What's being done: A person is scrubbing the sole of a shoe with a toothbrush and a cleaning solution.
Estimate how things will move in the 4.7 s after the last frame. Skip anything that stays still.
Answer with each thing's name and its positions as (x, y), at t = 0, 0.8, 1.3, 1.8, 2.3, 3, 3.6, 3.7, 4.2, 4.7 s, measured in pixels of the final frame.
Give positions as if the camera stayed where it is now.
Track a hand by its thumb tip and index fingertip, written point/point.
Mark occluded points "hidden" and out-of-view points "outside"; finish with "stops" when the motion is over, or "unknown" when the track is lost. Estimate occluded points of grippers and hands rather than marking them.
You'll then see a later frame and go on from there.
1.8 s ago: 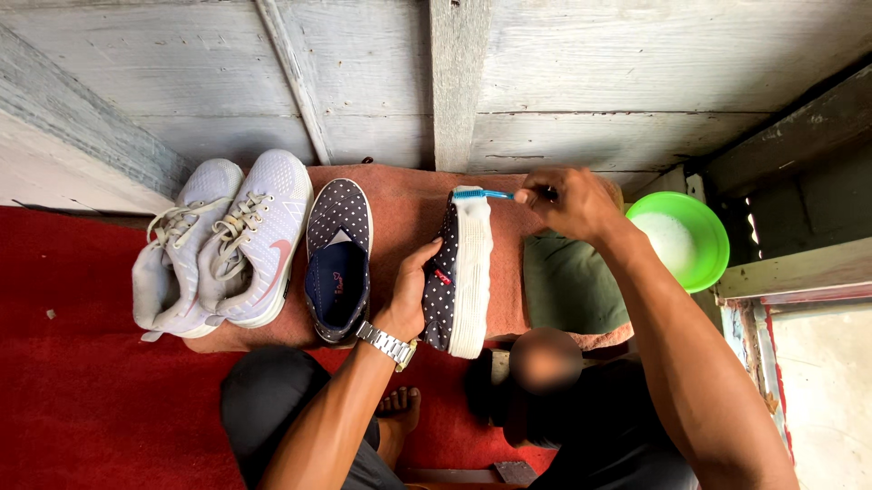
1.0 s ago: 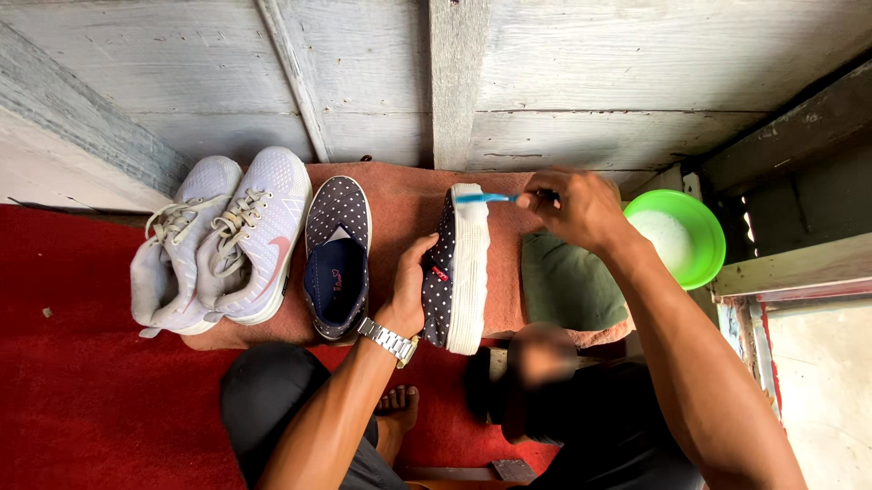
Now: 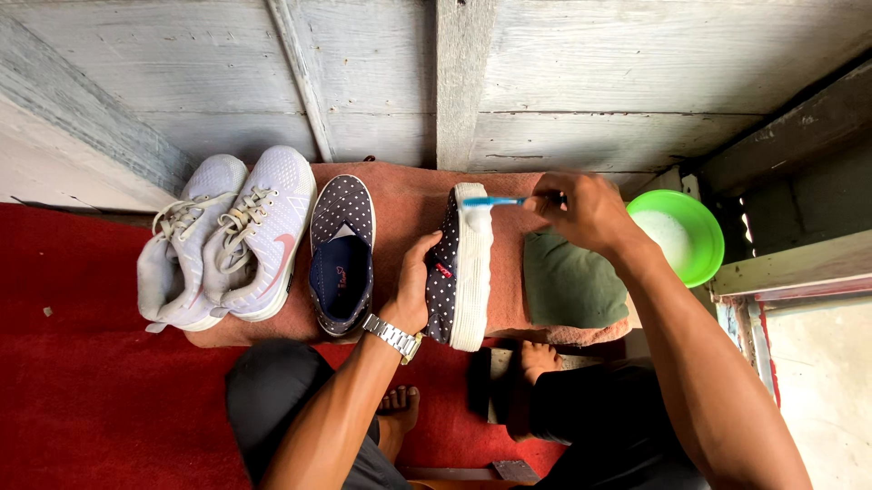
blue toothbrush: (511, 200) (505, 223) (515, 213) (512, 209) (502, 231) (501, 240) (509, 228) (505, 239) (520, 217) (497, 256)
right hand: (534, 204)/(536, 204) (525, 227)/(528, 225) (534, 217)/(538, 215) (532, 213)/(539, 209) (516, 227)/(521, 226) (516, 240)/(522, 232) (526, 227)/(530, 223) (520, 236)/(525, 231) (542, 216)/(547, 213) (515, 250)/(521, 243)

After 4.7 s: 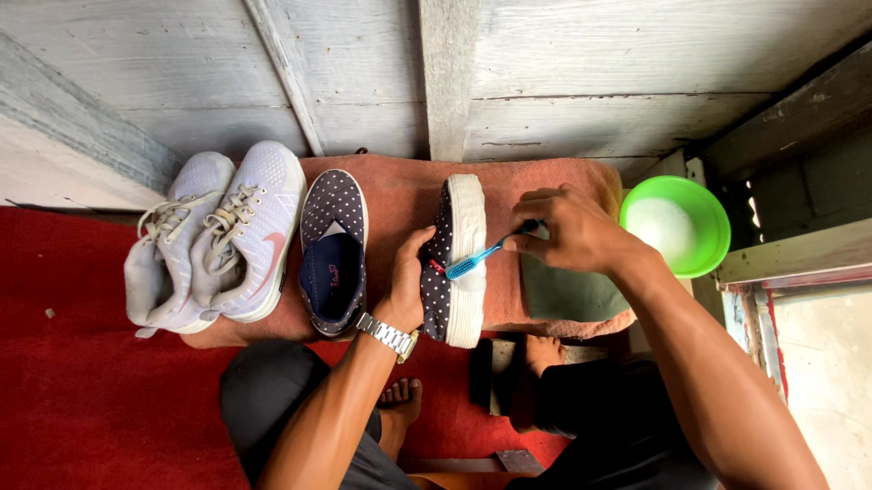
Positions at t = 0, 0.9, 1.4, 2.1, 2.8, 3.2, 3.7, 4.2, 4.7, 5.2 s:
blue toothbrush: (490, 250) (518, 218) (497, 252) (501, 246) (515, 227) (509, 238) (494, 284) (505, 256) (502, 281) (504, 231)
right hand: (509, 245)/(516, 236) (539, 215)/(541, 211) (518, 251)/(515, 242) (524, 242)/(526, 233) (539, 228)/(539, 222) (530, 236)/(531, 228) (514, 279)/(516, 268) (524, 254)/(521, 245) (523, 278)/(515, 269) (525, 231)/(525, 225)

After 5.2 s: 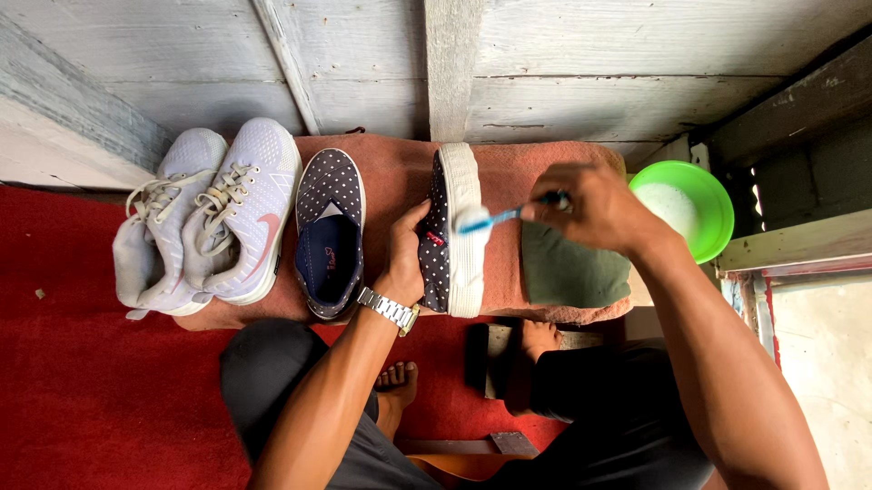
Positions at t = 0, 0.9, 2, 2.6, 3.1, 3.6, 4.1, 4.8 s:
blue toothbrush: (507, 215) (506, 234) (496, 265) (507, 235) (497, 276) (513, 219) (504, 270) (504, 268)
right hand: (528, 215)/(529, 209) (526, 234)/(526, 226) (514, 261)/(515, 256) (531, 235)/(527, 227) (506, 264)/(503, 260) (538, 220)/(536, 211) (519, 266)/(515, 257) (522, 261)/(512, 256)

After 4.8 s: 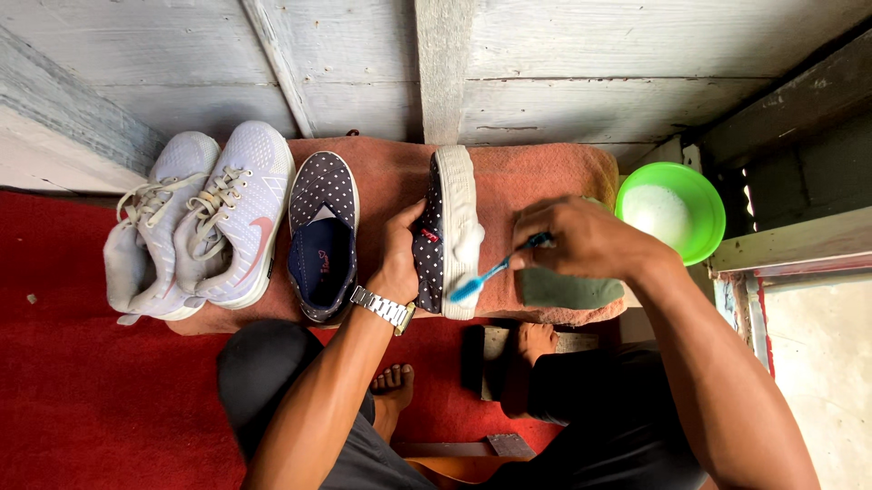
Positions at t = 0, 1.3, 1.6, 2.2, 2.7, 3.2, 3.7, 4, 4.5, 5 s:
navy polka-dot slip-on shoe: (447, 231) (434, 214) (436, 221) (447, 218) (431, 199) (421, 190) (433, 207) (444, 222) (453, 230) (449, 239)
blue toothbrush: (496, 269) (493, 250) (491, 246) (501, 163) (487, 222) (489, 240) (498, 216) (504, 200) (510, 204) (520, 180)
left hand: (436, 198)/(445, 203) (420, 173)/(431, 184) (423, 179)/(434, 191) (438, 179)/(454, 190) (411, 166)/(429, 174) (391, 166)/(404, 171) (416, 173)/(428, 183) (429, 188)/(436, 187) (439, 198)/(447, 197) (433, 208)/(441, 204)
right hand: (514, 263)/(504, 258) (508, 250)/(511, 243) (509, 246)/(511, 239) (524, 178)/(522, 198) (499, 224)/(494, 235) (502, 240)/(496, 250) (515, 218)/(518, 219) (527, 199)/(531, 197) (532, 203)/(536, 201) (548, 187)/(549, 188)

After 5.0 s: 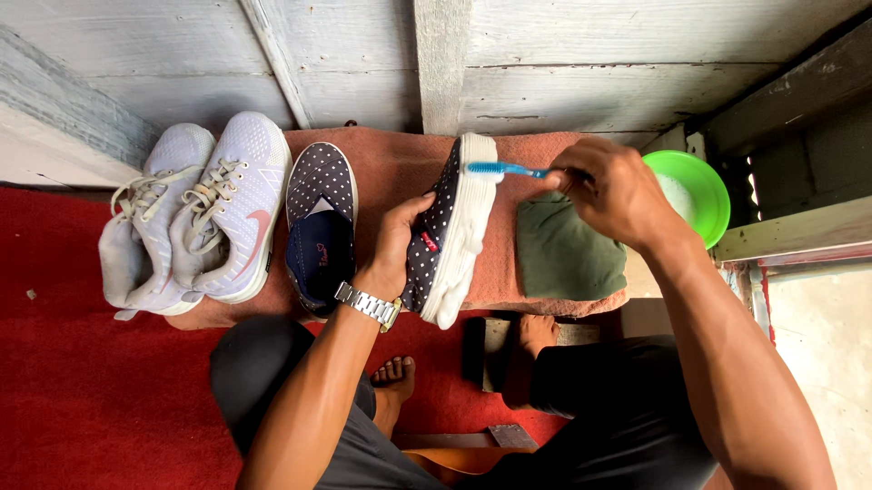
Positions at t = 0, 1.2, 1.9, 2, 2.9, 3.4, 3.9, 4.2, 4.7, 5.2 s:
navy polka-dot slip-on shoe: (450, 231) (450, 234) (452, 234) (454, 237) (451, 231) (440, 220) (433, 211) (425, 201) (423, 203) (430, 208)
blue toothbrush: (522, 170) (536, 165) (533, 147) (527, 161) (543, 128) (489, 165) (486, 206) (487, 237) (493, 264) (495, 209)
left hand: (433, 199)/(441, 196) (431, 204)/(439, 200) (432, 205)/(440, 202) (431, 207)/(440, 205) (432, 199)/(443, 196) (423, 193)/(431, 191) (412, 182)/(421, 185) (401, 170)/(409, 176) (399, 173)/(405, 176) (406, 177)/(412, 178)
right hand: (551, 177)/(552, 178) (558, 174)/(562, 178) (560, 155)/(566, 164) (550, 168)/(557, 175) (567, 149)/(565, 165) (508, 194)/(507, 212) (501, 218)/(493, 216) (504, 241)/(499, 243) (525, 263)/(518, 270) (521, 217)/(521, 216)

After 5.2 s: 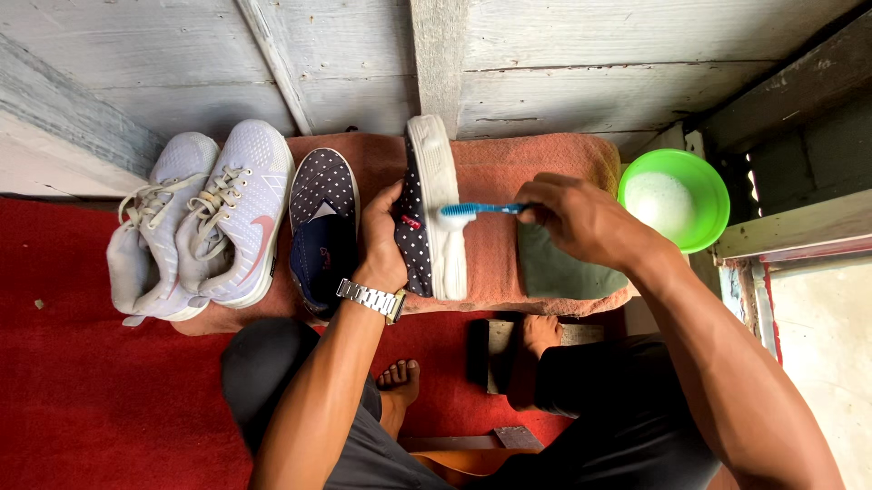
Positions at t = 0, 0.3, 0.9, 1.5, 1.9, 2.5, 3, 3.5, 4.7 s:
blue toothbrush: (496, 208) (494, 208) (497, 204) (481, 227) (489, 218) (487, 246) (499, 221) (483, 260) (484, 281)
left hand: (408, 179)/(414, 180) (417, 182)/(424, 182) (422, 189)/(428, 188) (414, 181)/(422, 183) (416, 182)/(424, 184) (423, 183)/(429, 184) stops
right hand: (522, 216)/(522, 215) (514, 201)/(524, 205) (517, 197)/(527, 193) (505, 225)/(510, 219) (516, 219)/(518, 212) (510, 233)/(508, 236) (526, 217)/(524, 215) (503, 246)/(496, 246) (513, 275)/(504, 273)

